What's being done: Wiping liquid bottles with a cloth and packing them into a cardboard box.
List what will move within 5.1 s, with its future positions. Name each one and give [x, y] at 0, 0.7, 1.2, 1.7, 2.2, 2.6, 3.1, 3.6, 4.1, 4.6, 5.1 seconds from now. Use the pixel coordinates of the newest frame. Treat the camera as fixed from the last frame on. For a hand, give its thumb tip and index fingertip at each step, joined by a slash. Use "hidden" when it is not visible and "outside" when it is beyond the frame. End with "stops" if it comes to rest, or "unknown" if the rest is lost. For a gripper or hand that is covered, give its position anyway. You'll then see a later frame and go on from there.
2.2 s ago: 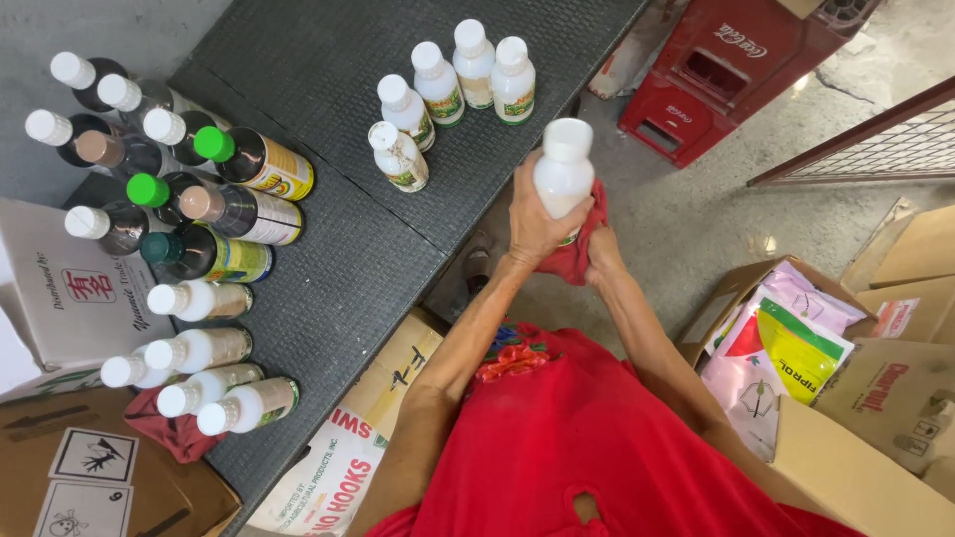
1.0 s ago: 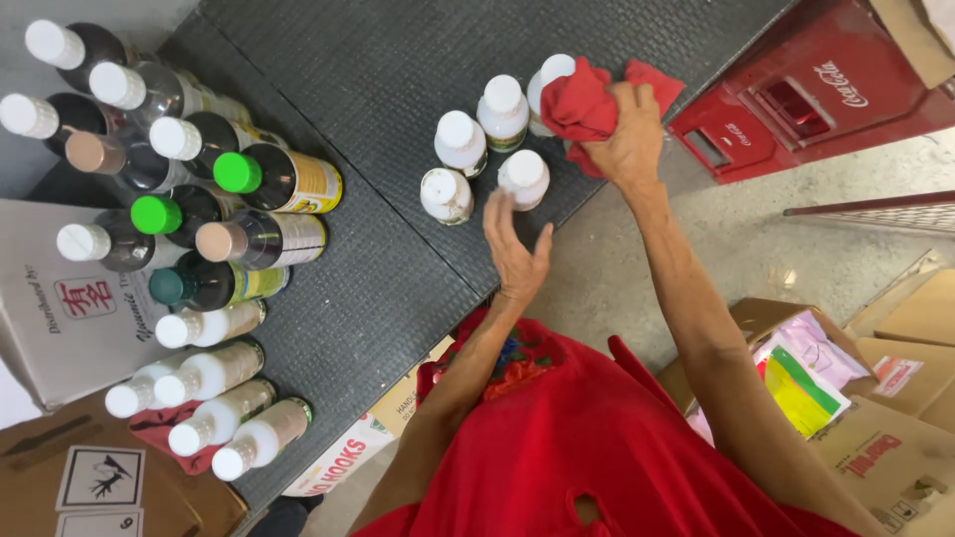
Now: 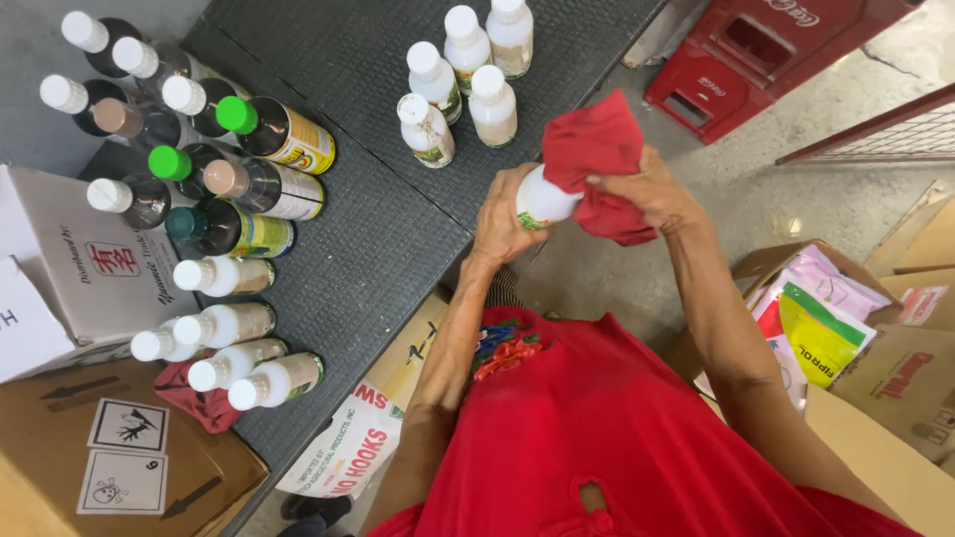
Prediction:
red wiping cloth: [600, 161] [605, 189] [586, 181] [619, 167] [589, 190] [587, 185] [613, 199] [633, 202] [589, 230] [628, 187] [563, 261]
small white bottle with green label: [546, 198] [556, 198] [538, 206] [532, 199] [542, 211] [547, 210] [566, 196] [609, 222] [641, 270] [588, 192] [623, 204]
left hand: [545, 229]/[532, 169] [550, 230]/[534, 170] [537, 232]/[523, 176] [533, 236]/[513, 179] [553, 245]/[526, 182] [552, 243]/[530, 183] [590, 243]/[556, 184] [620, 240]/[589, 187] [606, 304]/[655, 248] [616, 224]/[576, 174] [632, 227]/[604, 174]
right hand: [592, 183]/[587, 156] [620, 172]/[607, 142] [580, 184]/[572, 157] [609, 193]/[620, 134] [594, 182]/[594, 164] [587, 186]/[587, 164] [665, 170]/[636, 142] [617, 193]/[653, 148] [698, 214]/[614, 142] [621, 187]/[636, 152] [640, 187]/[618, 179]

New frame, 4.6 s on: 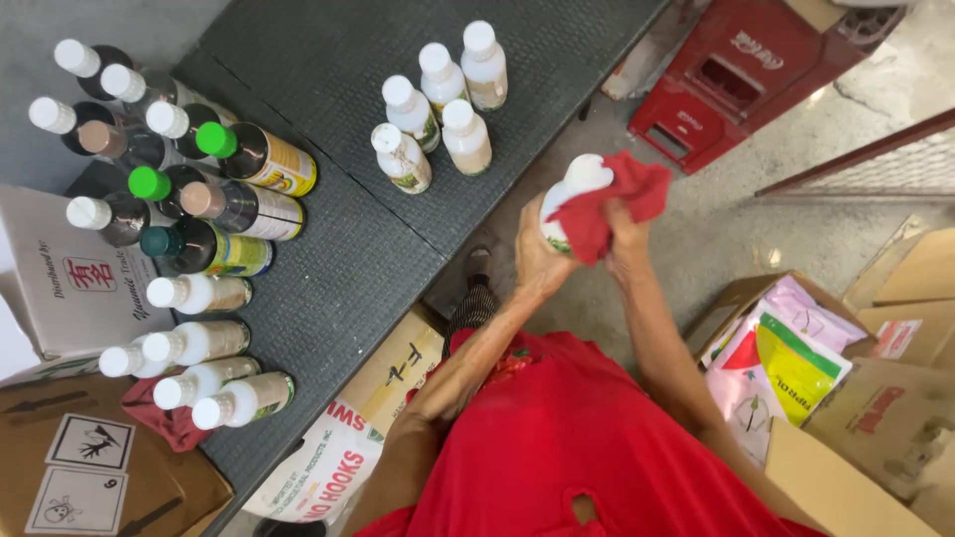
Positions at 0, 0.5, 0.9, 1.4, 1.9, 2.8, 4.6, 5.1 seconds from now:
red wiping cloth: [609, 204] [546, 283] [590, 215] [524, 126] [546, 147] [594, 154] hidden [583, 23]
small white bottle with green label: [466, 137] [466, 137] [466, 137] [422, 93] [400, 142] [451, 145] [473, 195] [472, 202]
small white bottle with green label: [570, 206] [604, 216] [525, 184] [420, 172] [376, 186] stops
left hand: [597, 239]/[560, 190] [613, 243]/[586, 191] [557, 222]/[504, 185] [471, 191]/[414, 173] [489, 210]/[441, 164] [513, 203]/[465, 153] [520, 237]/[473, 190] [514, 242]/[465, 187]
right hand: [602, 204]/[617, 172] [621, 207]/[600, 199] [589, 186]/[589, 182] [473, 119]/[480, 68] [490, 134]/[505, 101] [538, 149]/[537, 121] unknown

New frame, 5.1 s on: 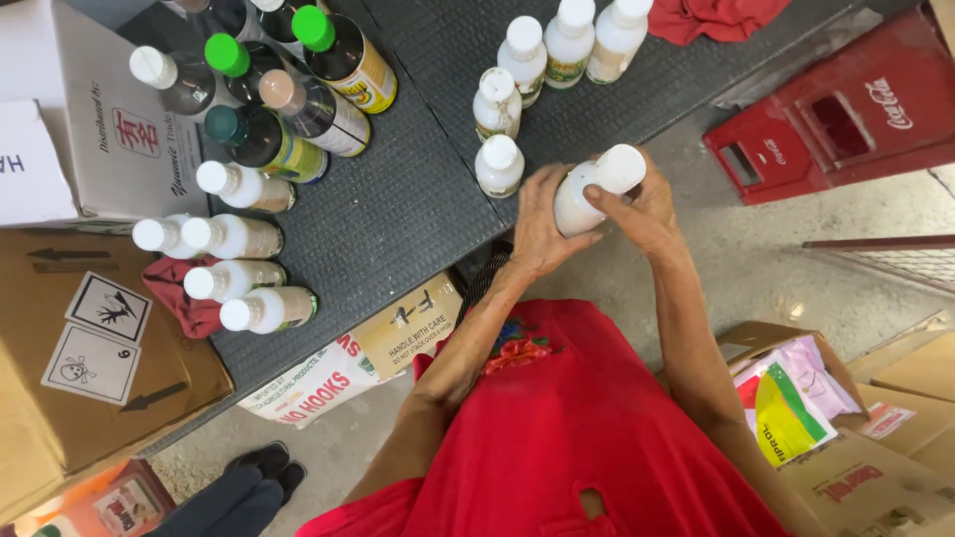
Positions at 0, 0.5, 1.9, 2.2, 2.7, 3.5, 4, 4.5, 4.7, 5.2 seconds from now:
small white bottle with green label: [592, 194] [573, 244] outside outside outside outside stops
small white bottle with green label: [498, 166] [497, 170] outside outside outside outside outside outside outside outside
left hand: [595, 236]/[557, 167] [500, 169]/[469, 145] outside outside outside outside outside outside outside outside
right hand: [584, 193]/[598, 160] [566, 246]/[600, 219] outside outside outside outside outside outside outside outside

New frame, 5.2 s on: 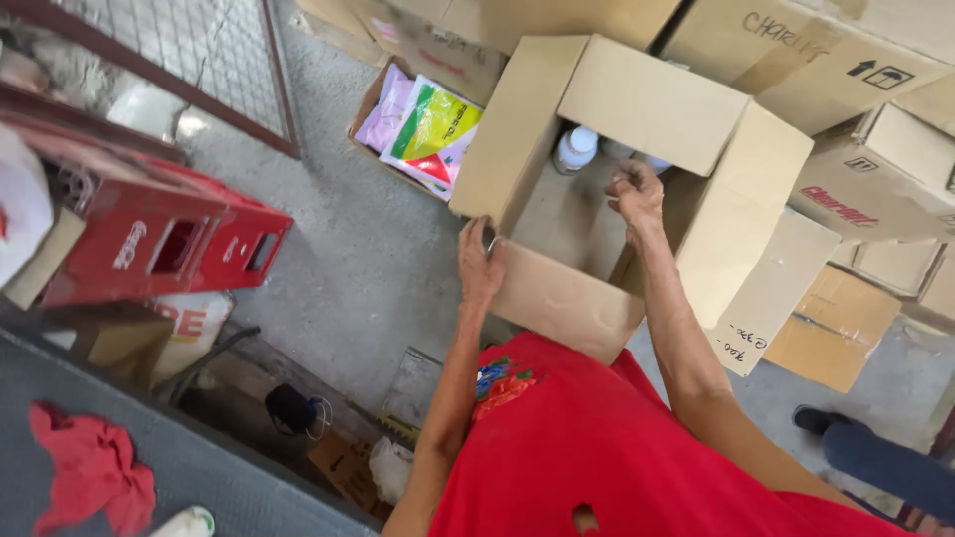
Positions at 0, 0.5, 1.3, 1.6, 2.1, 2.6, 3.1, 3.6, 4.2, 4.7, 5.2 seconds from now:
red wiping cloth: [93, 470] [93, 470] [93, 470] [93, 470] [93, 470] [110, 475] [194, 456] [234, 470] outside outside outside
left hand: [501, 243]/[484, 217] [393, 320]/[364, 309] outside outside outside outside outside outside outside outside outside
right hand: [620, 180]/[619, 163] [410, 272]/[407, 271] outside outside outside outside outside outside outside outside outside

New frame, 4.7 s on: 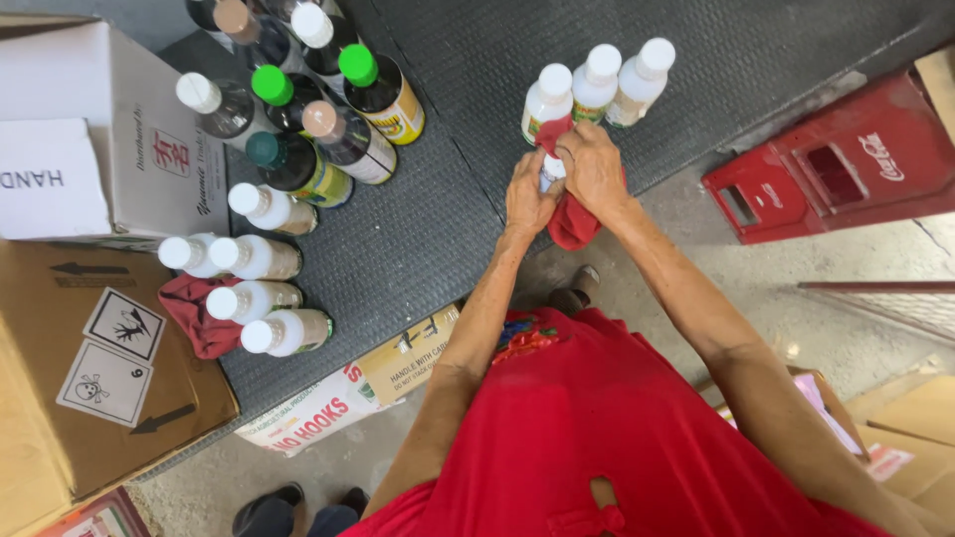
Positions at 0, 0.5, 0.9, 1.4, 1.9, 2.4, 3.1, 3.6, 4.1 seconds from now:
small white bottle with stained cap: [551, 173] [549, 171] [556, 161] [549, 165] [546, 173] [558, 155] [554, 154] [560, 161] [563, 158]
left hand: [564, 182]/[546, 149] [560, 175]/[547, 148] [570, 171]/[552, 136] [564, 175]/[544, 137] [555, 170]/[547, 135] [566, 163]/[560, 126] [564, 167]/[558, 125] [574, 178]/[568, 138] [578, 180]/[574, 144]
right hand: [560, 155]/[560, 152] [559, 159]/[560, 153] [579, 130]/[584, 125] [559, 147]/[566, 139] [547, 135]/[561, 130] [567, 127]/[577, 127] [579, 139]/[586, 126] stops

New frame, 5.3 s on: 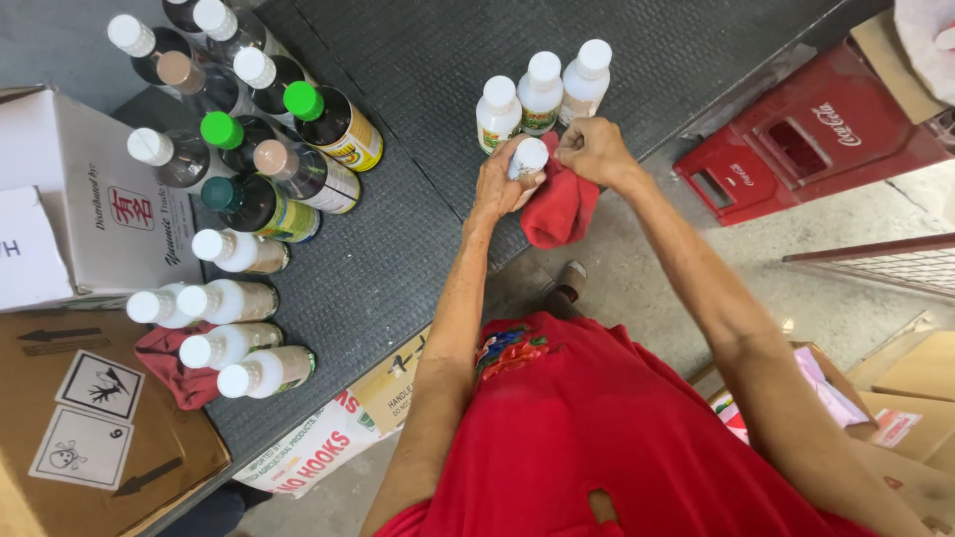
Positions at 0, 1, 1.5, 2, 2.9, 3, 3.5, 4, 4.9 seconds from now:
red wiping cloth: [560, 203] [553, 207] [559, 187] [544, 214] [538, 167] [535, 169] [525, 171] [538, 178] [514, 158]
small white bottle with stained cap: [527, 161] [537, 164] [523, 162] [518, 168] [509, 174] [508, 177] [502, 175] [503, 176] [460, 172]
left hand: [543, 178]/[531, 137] [541, 177]/[533, 146] [541, 174]/[523, 137] [522, 177]/[516, 139] [517, 189]/[500, 152] [517, 193]/[500, 151] [520, 190]/[496, 153] [512, 179]/[495, 143] [475, 175]/[450, 150]
right hand: [561, 149]/[567, 146] [545, 147]/[545, 145] [588, 148]/[579, 144] [529, 149]/[530, 145] [516, 185]/[532, 138] [522, 183]/[530, 138] [512, 188]/[518, 147] [546, 157]/[543, 145] [490, 171]/[486, 161]

